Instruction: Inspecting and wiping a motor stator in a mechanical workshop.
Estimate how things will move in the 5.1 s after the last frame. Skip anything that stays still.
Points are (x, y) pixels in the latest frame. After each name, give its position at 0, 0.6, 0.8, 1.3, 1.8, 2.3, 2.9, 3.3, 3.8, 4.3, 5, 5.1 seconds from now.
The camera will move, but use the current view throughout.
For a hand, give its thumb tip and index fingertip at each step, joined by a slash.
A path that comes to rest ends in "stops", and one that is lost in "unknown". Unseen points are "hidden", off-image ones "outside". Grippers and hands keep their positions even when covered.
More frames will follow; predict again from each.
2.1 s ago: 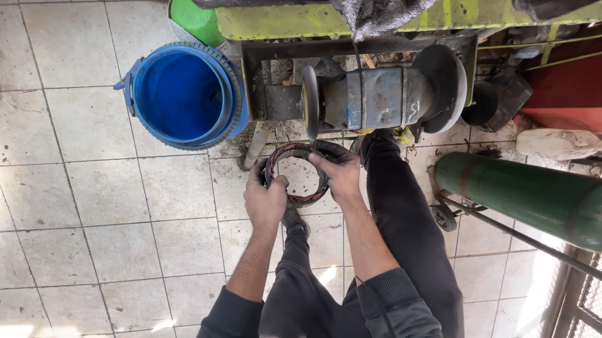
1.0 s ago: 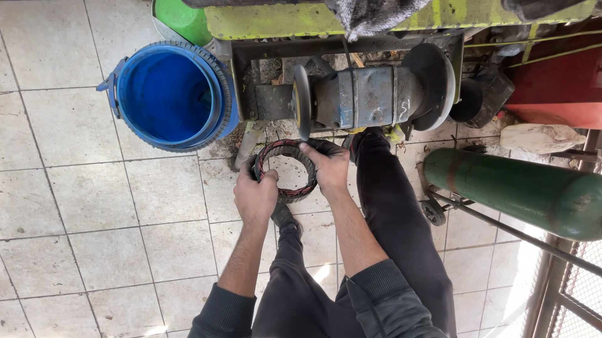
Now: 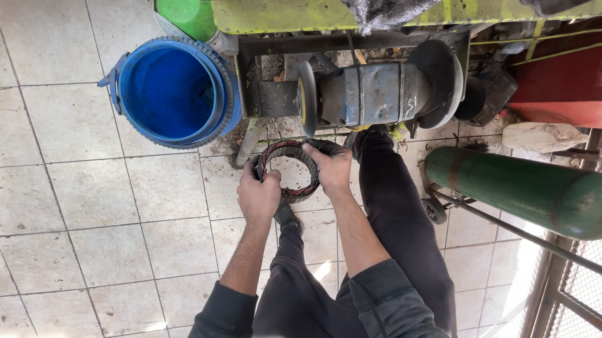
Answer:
ring-shaped motor stator with red windings: (290, 172) (300, 185) (309, 189) (299, 210) (301, 199) (301, 180) (302, 171) (304, 171) (304, 175) (302, 180) (303, 170) (302, 170)
left hand: (274, 176)/(262, 161) (278, 199)/(274, 179) (286, 180)/(262, 160) (300, 177)/(296, 170) (302, 172)/(293, 157) (309, 151)/(304, 153) (312, 141)/(306, 144) (314, 142)/(309, 144) (310, 147)/(303, 146) (306, 151)/(299, 149) (314, 146)/(306, 147) (315, 147)/(306, 147)
right hand: (302, 148)/(309, 144) (337, 153)/(317, 154) (336, 152)/(320, 162) (312, 167)/(304, 184) (312, 161)/(302, 173) (321, 147)/(318, 153) (323, 133)/(321, 144) (321, 129)/(325, 145) (322, 138)/(319, 147) (317, 144)/(312, 152) (329, 132)/(314, 139) (328, 129)/(311, 137)

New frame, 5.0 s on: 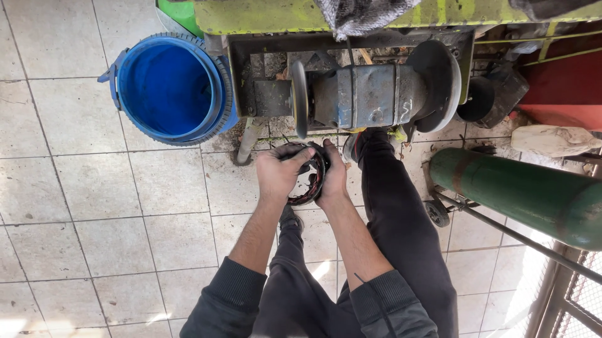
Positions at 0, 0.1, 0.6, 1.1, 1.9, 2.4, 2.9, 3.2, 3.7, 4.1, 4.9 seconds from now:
ring-shaped motor stator with red windings: (297, 175) (296, 175) (288, 173) (286, 172) (288, 178) (276, 185) (282, 175) (279, 174) (275, 188) (274, 191) (280, 176)
left hand: (309, 151)/(301, 152) (309, 151)/(301, 152) (308, 153)/(302, 151) (305, 152)/(301, 152) (273, 164)/(266, 162) (257, 175)/(259, 178) (264, 162)/(261, 162) (262, 167)/(260, 165) (258, 184)/(255, 183) (263, 194)/(246, 188) (281, 181)/(246, 176)
right hand: (324, 137)/(309, 143) (323, 134)/(307, 141) (323, 144)/(301, 148) (322, 144)/(299, 148) (318, 148)/(301, 151) (302, 159)/(300, 153) (311, 151)/(309, 149) (308, 150)/(306, 148) (302, 159)/(301, 155) (297, 167)/(300, 162) (306, 156)/(309, 153)

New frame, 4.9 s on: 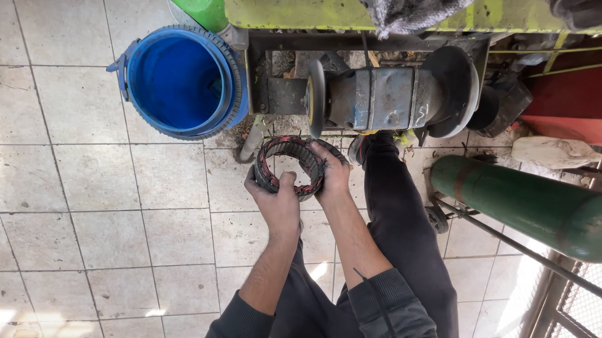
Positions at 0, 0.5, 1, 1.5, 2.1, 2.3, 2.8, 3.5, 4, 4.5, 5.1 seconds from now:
ring-shaped motor stator with red windings: (290, 168) (290, 169) (290, 175) (309, 185) (310, 182) (310, 176) (305, 168) (305, 167) (306, 167) (306, 167) (292, 178)
left hand: (293, 172)/(257, 166) (292, 173)/(255, 166) (284, 182)/(258, 176) (292, 179)/(280, 187) (319, 155)/(316, 158) (319, 150)/(314, 149) (315, 142)/(312, 141) (317, 143)/(314, 142) (319, 143)/(316, 143) (320, 144)/(317, 143) (275, 168)/(260, 162)
right hand: (316, 149)/(318, 147) (315, 148)/(318, 146) (316, 149)/(317, 147) (326, 153)/(325, 162) (329, 150)/(331, 154) (327, 141)/(329, 147) (324, 133)/(325, 143) (324, 132)/(327, 144) (327, 133)/(328, 143) (329, 135)/(327, 143) (315, 151)/(304, 158)

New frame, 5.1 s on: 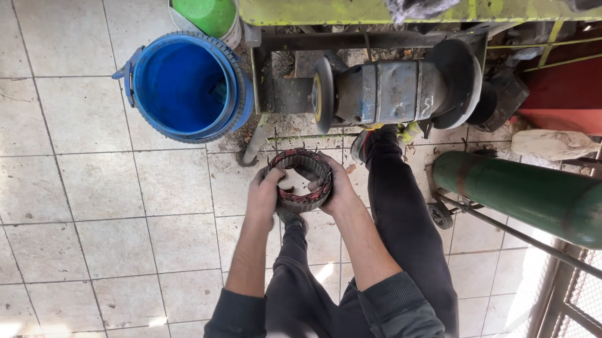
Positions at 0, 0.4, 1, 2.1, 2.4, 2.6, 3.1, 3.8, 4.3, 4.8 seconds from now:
ring-shaped motor stator with red windings: (300, 180) (300, 178) (302, 168) (300, 160) (301, 169) (298, 176) (302, 173) (298, 165) (297, 164) (300, 169)
left hand: (284, 171)/(268, 166) (281, 168)/(280, 170) (284, 156)/(286, 161) (284, 145)/(286, 153) (281, 159)/(282, 163) (278, 168)/(275, 169) (287, 169)/(274, 169) (281, 161)/(269, 161) (281, 160)/(269, 159) (285, 169)/(270, 167)
right hand: (322, 153)/(311, 161) (318, 156)/(318, 152) (318, 145)/(318, 141) (321, 139)/(324, 140) (327, 146)/(325, 147) (329, 154)/(325, 151) (327, 150)/(329, 150) (322, 144)/(326, 145) (323, 143)/(329, 145) (326, 145)/(331, 148)

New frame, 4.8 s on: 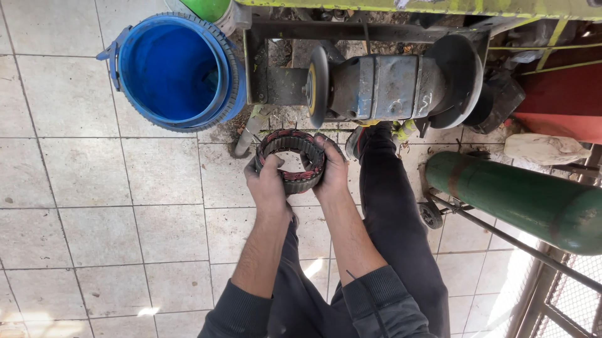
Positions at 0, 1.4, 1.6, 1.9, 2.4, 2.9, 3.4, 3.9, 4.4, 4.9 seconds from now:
ring-shaped motor stator with red windings: (291, 161) (311, 156) (312, 153) (314, 152) (315, 153) (317, 154) (311, 158) (292, 178) (287, 174) (292, 175)
left hand: (275, 161)/(260, 158) (322, 132)/(315, 134) (324, 130)/(315, 131) (325, 128)/(316, 131) (326, 131)/(317, 134) (329, 133)/(319, 136) (323, 139)/(315, 140) (299, 151)/(294, 141) (306, 164)/(301, 165) (252, 179)/(242, 169)
right hand: (318, 138)/(323, 141) (330, 128)/(333, 135) (330, 124)/(332, 131) (331, 123)/(333, 129) (333, 123)/(334, 130) (336, 125)/(335, 133) (329, 130)/(329, 139) (308, 147)/(305, 157) (310, 147)/(306, 156) (312, 142)/(303, 152)

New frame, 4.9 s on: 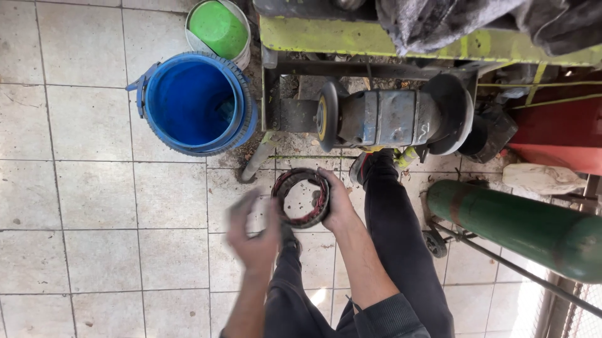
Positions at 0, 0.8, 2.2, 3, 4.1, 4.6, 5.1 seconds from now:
ring-shaped motor stator with red windings: (302, 198) (288, 223) (316, 187) (314, 185) (303, 201) (308, 210) (322, 193)
left hand: (267, 199)/(257, 190) (261, 198)/(274, 205) (289, 165)/(288, 170) (286, 162)/(286, 167) (276, 170)/(284, 185) (272, 189)/(278, 211) (316, 184)/(311, 180)
right hand: (322, 167)/(312, 177) (306, 194)/(305, 185) (324, 164)/(331, 161) (320, 163)/(327, 159) (323, 169)/(318, 168) (333, 171)/(317, 175) (340, 167)/(337, 175)

